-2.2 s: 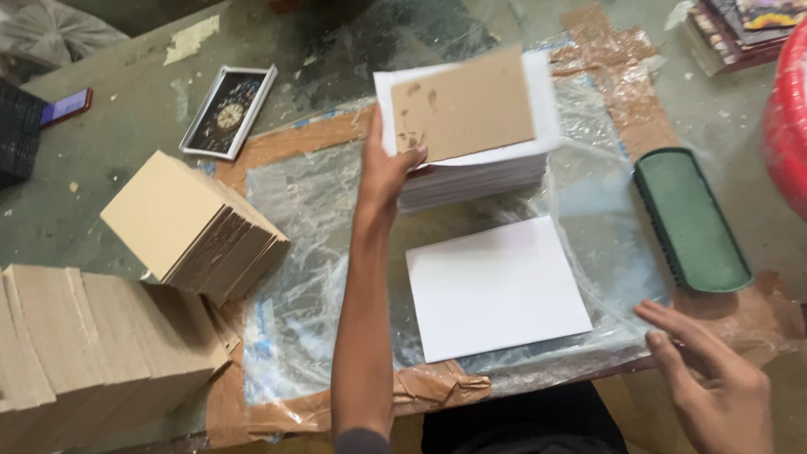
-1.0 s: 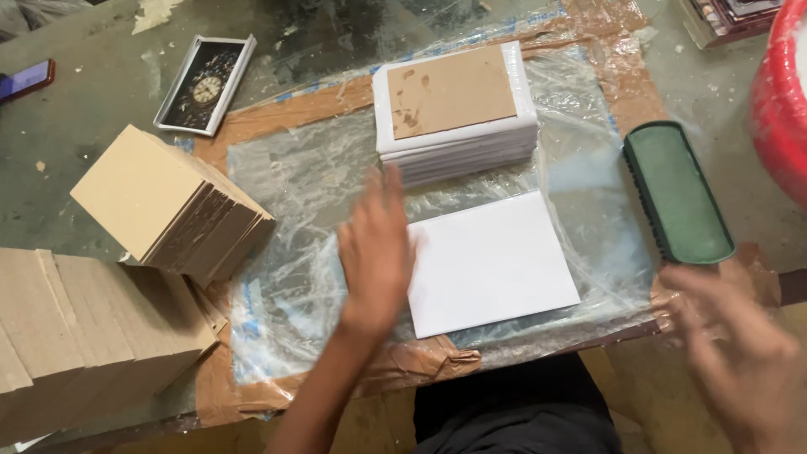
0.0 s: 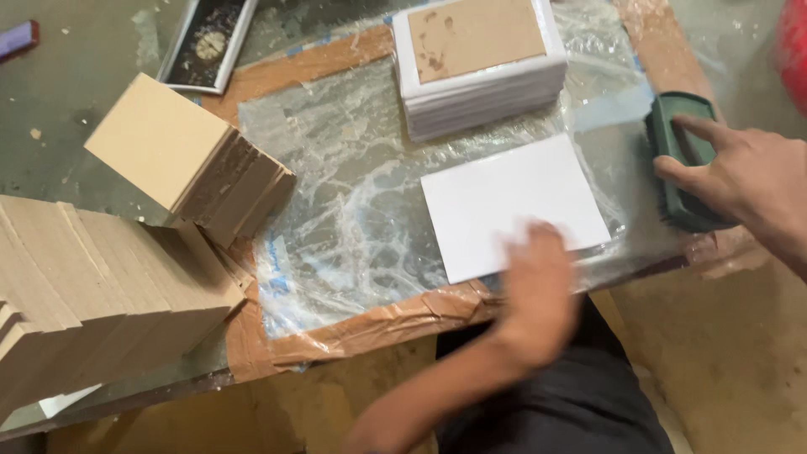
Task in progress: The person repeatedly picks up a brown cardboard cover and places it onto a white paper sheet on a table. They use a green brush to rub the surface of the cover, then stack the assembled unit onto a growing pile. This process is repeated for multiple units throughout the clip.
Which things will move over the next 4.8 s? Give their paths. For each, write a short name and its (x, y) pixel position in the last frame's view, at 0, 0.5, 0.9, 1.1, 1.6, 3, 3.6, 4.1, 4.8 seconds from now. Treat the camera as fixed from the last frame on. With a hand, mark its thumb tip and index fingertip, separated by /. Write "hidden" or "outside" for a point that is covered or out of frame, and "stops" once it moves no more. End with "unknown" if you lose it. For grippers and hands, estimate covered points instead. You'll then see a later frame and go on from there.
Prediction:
green brush: (691, 161) (397, 222) (611, 155) (709, 125) stops
brown cardboard cover: (156, 140) (156, 140) (156, 140) (144, 133) (315, 25) (512, 190) (511, 194) (513, 202) (513, 201)
left hand: (554, 283)/(550, 235) (612, 294)/(614, 244) (183, 100)/(125, 129) (216, 107)/(183, 129) (285, 173)/(279, 146) (480, 231)/(445, 198) (469, 232)/(435, 198) (446, 195)/(414, 167) (447, 195)/(417, 171)
right hand: (648, 176)/(684, 121) (383, 246)/(389, 189) unknown

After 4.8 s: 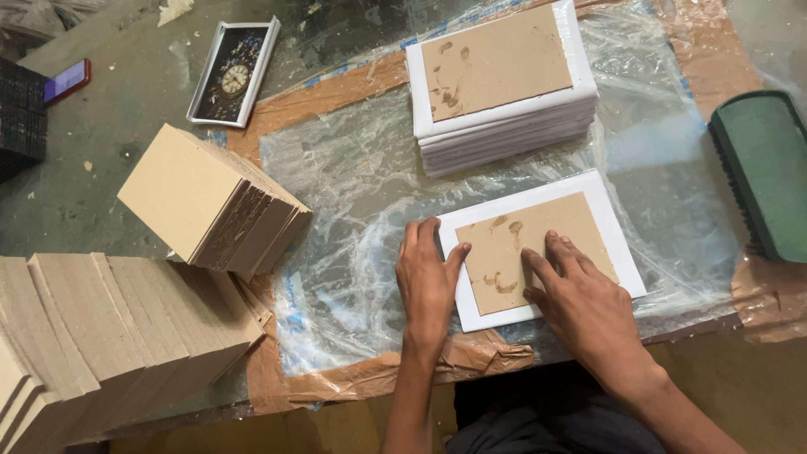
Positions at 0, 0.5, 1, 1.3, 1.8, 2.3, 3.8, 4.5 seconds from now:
green brush: (764, 177) (764, 177) (764, 177) (764, 177) (764, 177) (764, 177) (695, 135) (724, 100)
brown cardboard cover: (537, 253) (538, 255) (541, 254) (541, 255) (535, 255) (475, 58) (493, 67) (493, 67)
white paper sheet: (540, 252) (540, 252) (542, 251) (543, 251) (541, 252) (480, 63) (497, 73) (497, 73)
left hand: (467, 246)/(436, 221) (468, 247)/(438, 222) (468, 249)/(444, 244) (455, 238)/(444, 239) (502, 295)/(448, 227) (420, 133)/(370, 54) (472, 318)/(450, 239) (477, 317)/(452, 239)
right hand: (531, 292)/(530, 249) (532, 292)/(532, 252) (535, 291)/(537, 250) (534, 294)/(536, 253) (528, 292)/(533, 249) (738, 376)/(736, 350) (694, 202)/(684, 138) (749, 143)/(700, 120)

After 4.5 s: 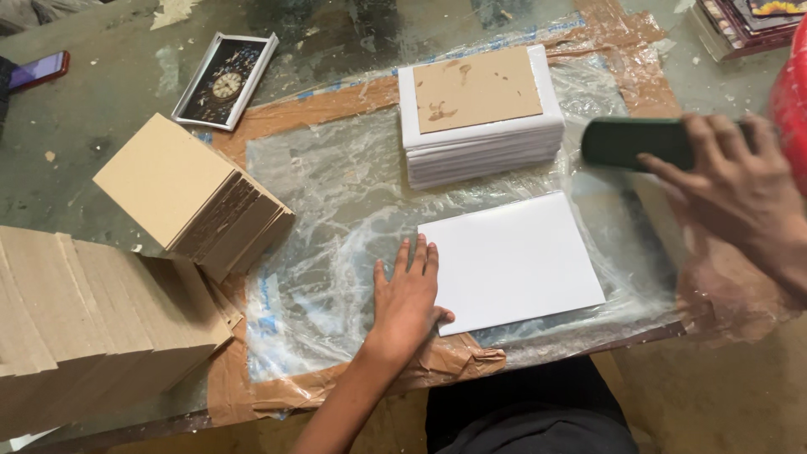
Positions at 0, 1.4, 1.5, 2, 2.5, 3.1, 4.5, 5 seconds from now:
green brush: (662, 144) (611, 179) (642, 211) (470, 254) (584, 230) (669, 188) (684, 198) (684, 198)
brown cardboard cover: (164, 179) (164, 179) (164, 179) (164, 179) (164, 179) (164, 179) (512, 252) (511, 254)
left hand: (450, 322)/(431, 246) (448, 323)/(432, 245) (450, 321)/(433, 244) (447, 322)/(429, 244) (658, 335)/(624, 299) (354, 273)/(309, 233) (476, 332)/(493, 301) (447, 281)/(423, 257)
right hand: (683, 177)/(645, 155) (600, 218)/(615, 176) (625, 257)/(636, 211) (464, 293)/(468, 234) (557, 271)/(595, 210) (625, 210)/(643, 178) (571, 293)/(567, 267) (521, 296)/(516, 262)

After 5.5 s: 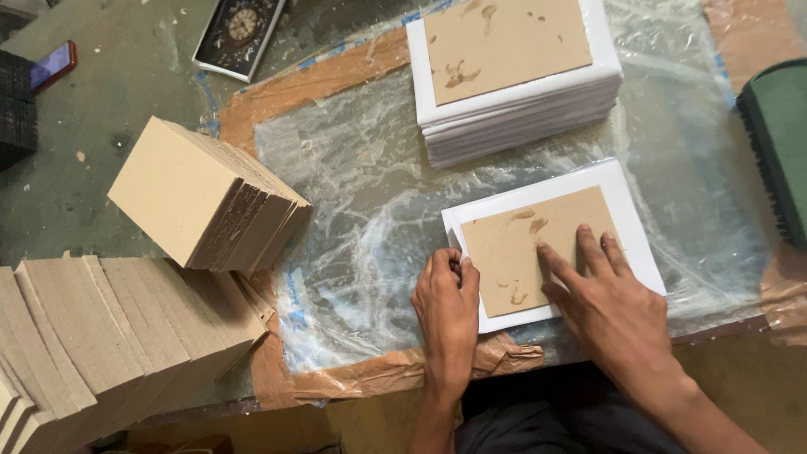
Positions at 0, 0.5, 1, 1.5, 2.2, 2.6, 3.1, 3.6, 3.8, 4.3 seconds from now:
green brush: (777, 149) (777, 149) (777, 149) (777, 149) outside outside (677, 151) (711, 146) (746, 136) (596, 183)
brown cardboard cover: (542, 251) (552, 261) (495, 50) stops
white paper sheet: (551, 247) (559, 255) (499, 51) stops
left hand: (464, 262)/(455, 262) (505, 296)/(469, 234) (440, 87)/(419, 32) (415, 106)/(332, 61) (482, 310)/(453, 229) (451, 306)/(426, 242) (479, 312)/(452, 231) (480, 310)/(453, 231) (479, 312)/(452, 231) (487, 310)/(459, 234)
right hand: (549, 288)/(543, 247) (555, 296)/(548, 249) (722, 330)/(724, 286) (685, 314)/(696, 270) outside outside (655, 193)/(657, 141) (692, 181)/(693, 136) (721, 176)/(729, 132) (556, 222)/(569, 160)

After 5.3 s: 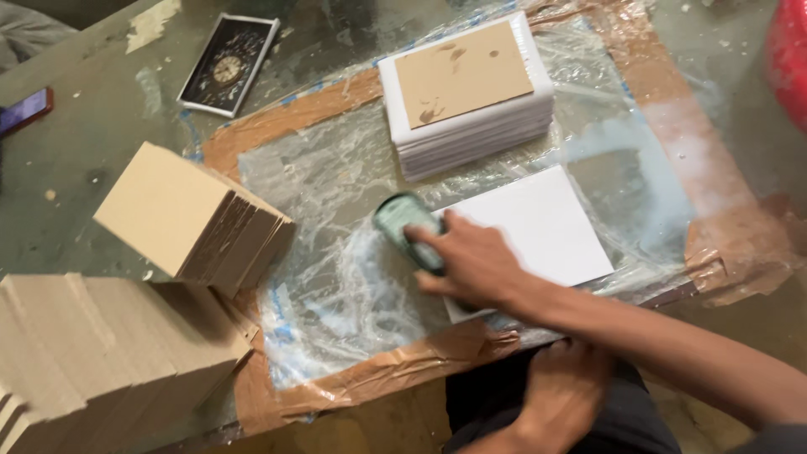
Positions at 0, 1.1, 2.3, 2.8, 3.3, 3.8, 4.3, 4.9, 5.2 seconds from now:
green brush: (422, 246) (619, 147) (667, 138) stops
brown cardboard cover: (161, 208) (151, 195) (227, 108) (507, 238) (499, 237) (495, 233) (499, 236) (505, 227) (444, 51)
white paper sheet: (520, 240) (520, 240) (520, 240) (509, 237) (502, 236) (500, 232) (504, 235) (510, 228) (453, 62)
left hand: (604, 347)/(612, 296) (179, 187)/(144, 227) (256, 245)/(219, 212) (478, 307)/(491, 265) (463, 267)/(441, 244) (449, 239)/(407, 221) (427, 228)/(416, 232) (469, 261)/(423, 199) (403, 119)/(347, 58)
right hand: (424, 281)/(411, 234) (614, 180)/(605, 136) (627, 245)/(623, 213) (574, 254)/(566, 228) (567, 252)/(559, 234) (523, 261)/(508, 233) (524, 263)/(506, 228) (563, 262)/(549, 223) (675, 252)/(668, 215)

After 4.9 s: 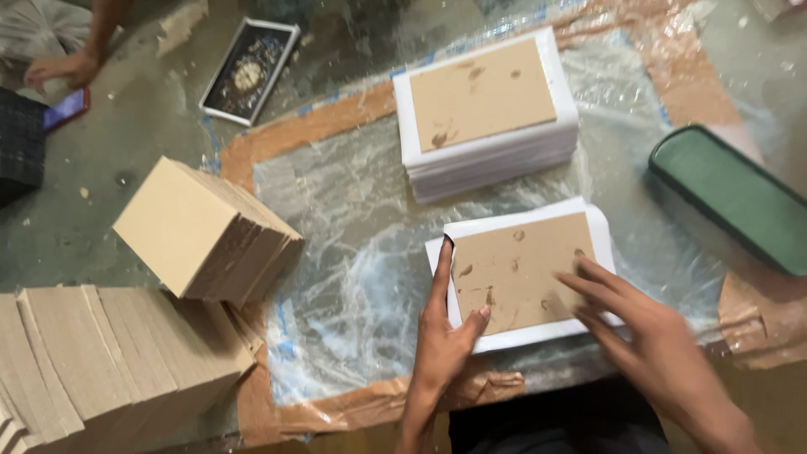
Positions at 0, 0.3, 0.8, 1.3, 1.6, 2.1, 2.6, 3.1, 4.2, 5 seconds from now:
green brush: (729, 198) (729, 198) (729, 198) (729, 198) (552, 237) (660, 243) (470, 260) (715, 206) stops
brown cardboard cover: (525, 274) (476, 85) (476, 89) (470, 100) stops
white paper sheet: (530, 274) (485, 96) (481, 94) (475, 106) stops
brown cardboard cover: (175, 224) (175, 224) (175, 224) (175, 224) (175, 224) (175, 224) (175, 224) (167, 210) (515, 289) (516, 283)
left hand: (483, 303)/(441, 234) (428, 151)/(378, 82) (436, 119)/(402, 61) (452, 287)/(422, 214) (471, 347)/(444, 269) (615, 373)/(630, 329) (542, 404)/(530, 374) (216, 200)/(185, 227) (480, 360)/(494, 319) (461, 281)/(424, 249)
right hand: (584, 317)/(573, 273) (713, 323)/(710, 280) (703, 307)/(701, 263) (695, 240)/(713, 187) (527, 273)/(542, 202) (606, 261)/(659, 199) (451, 300)/(468, 236) unknown

